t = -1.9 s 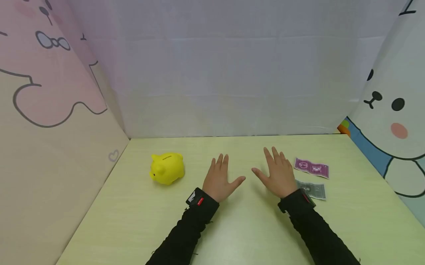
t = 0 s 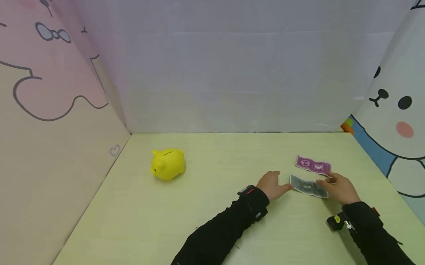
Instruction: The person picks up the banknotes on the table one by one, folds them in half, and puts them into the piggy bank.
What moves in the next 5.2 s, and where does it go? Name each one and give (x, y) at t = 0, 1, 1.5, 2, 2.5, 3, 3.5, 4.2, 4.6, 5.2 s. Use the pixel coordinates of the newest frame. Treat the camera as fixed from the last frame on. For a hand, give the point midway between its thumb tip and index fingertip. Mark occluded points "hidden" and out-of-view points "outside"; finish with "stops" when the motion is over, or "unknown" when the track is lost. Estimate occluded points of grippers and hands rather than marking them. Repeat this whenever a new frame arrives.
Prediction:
gray-green banknote: (308, 187) (308, 187) (306, 187) (302, 183) (295, 176) (284, 169) (272, 164) (251, 162) (240, 162) (237, 162)
left hand: (286, 179) (288, 179) (287, 181) (284, 181) (276, 172) (266, 167) (254, 163) (233, 163) (224, 163) (221, 162)
right hand: (323, 175) (317, 183) (314, 183) (311, 178) (304, 171) (292, 166) (282, 162) (261, 162) (250, 160) (249, 160)

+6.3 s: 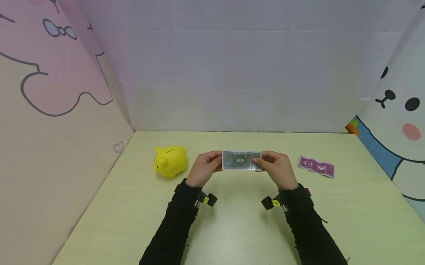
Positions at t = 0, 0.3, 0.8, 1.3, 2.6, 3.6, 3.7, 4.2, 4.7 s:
left hand: (226, 155) (230, 158) (236, 161) (238, 164) (236, 163) (234, 159) (232, 157) (234, 160) (237, 161)

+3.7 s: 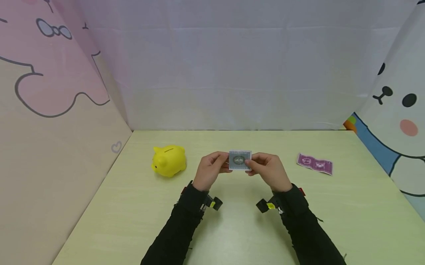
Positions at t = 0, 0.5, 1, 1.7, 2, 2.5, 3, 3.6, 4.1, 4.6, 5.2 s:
left hand: (230, 156) (233, 159) (236, 160) (239, 163) (238, 163) (238, 164) (237, 164) (238, 165) (236, 161) (238, 162) (240, 164)

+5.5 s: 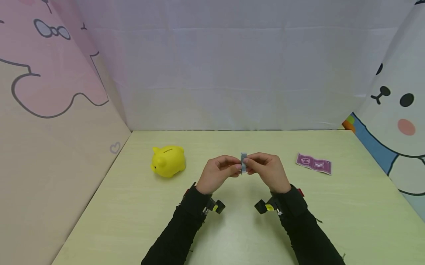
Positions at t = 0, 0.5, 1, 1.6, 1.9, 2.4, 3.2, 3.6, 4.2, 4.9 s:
left hand: (240, 165) (241, 167) (241, 168) (241, 168) (241, 168) (242, 170) (243, 171) (242, 172) (241, 169) (195, 147)

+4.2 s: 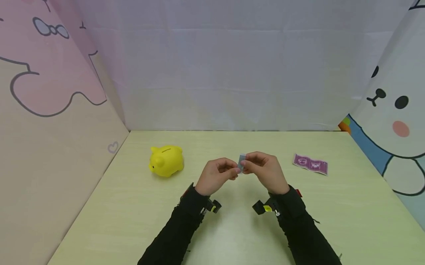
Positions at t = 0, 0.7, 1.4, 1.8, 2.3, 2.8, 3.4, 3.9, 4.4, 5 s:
yellow piggy bank: (167, 160) (167, 160) (167, 160) (167, 160) (167, 160) (171, 161) (182, 162) (198, 165) (211, 169) (220, 173)
left hand: (238, 169) (194, 147) (162, 145) (158, 150) (162, 152) (166, 154) (178, 155) (193, 159) (207, 163) (218, 168)

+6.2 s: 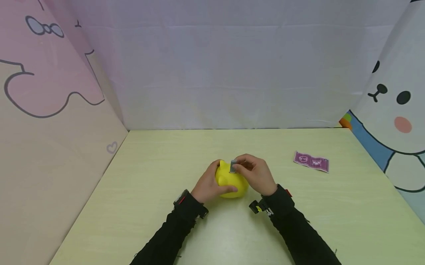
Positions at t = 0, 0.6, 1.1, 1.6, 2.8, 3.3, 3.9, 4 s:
right hand: (232, 165) (230, 168) (230, 171) (231, 168) (232, 173) stops

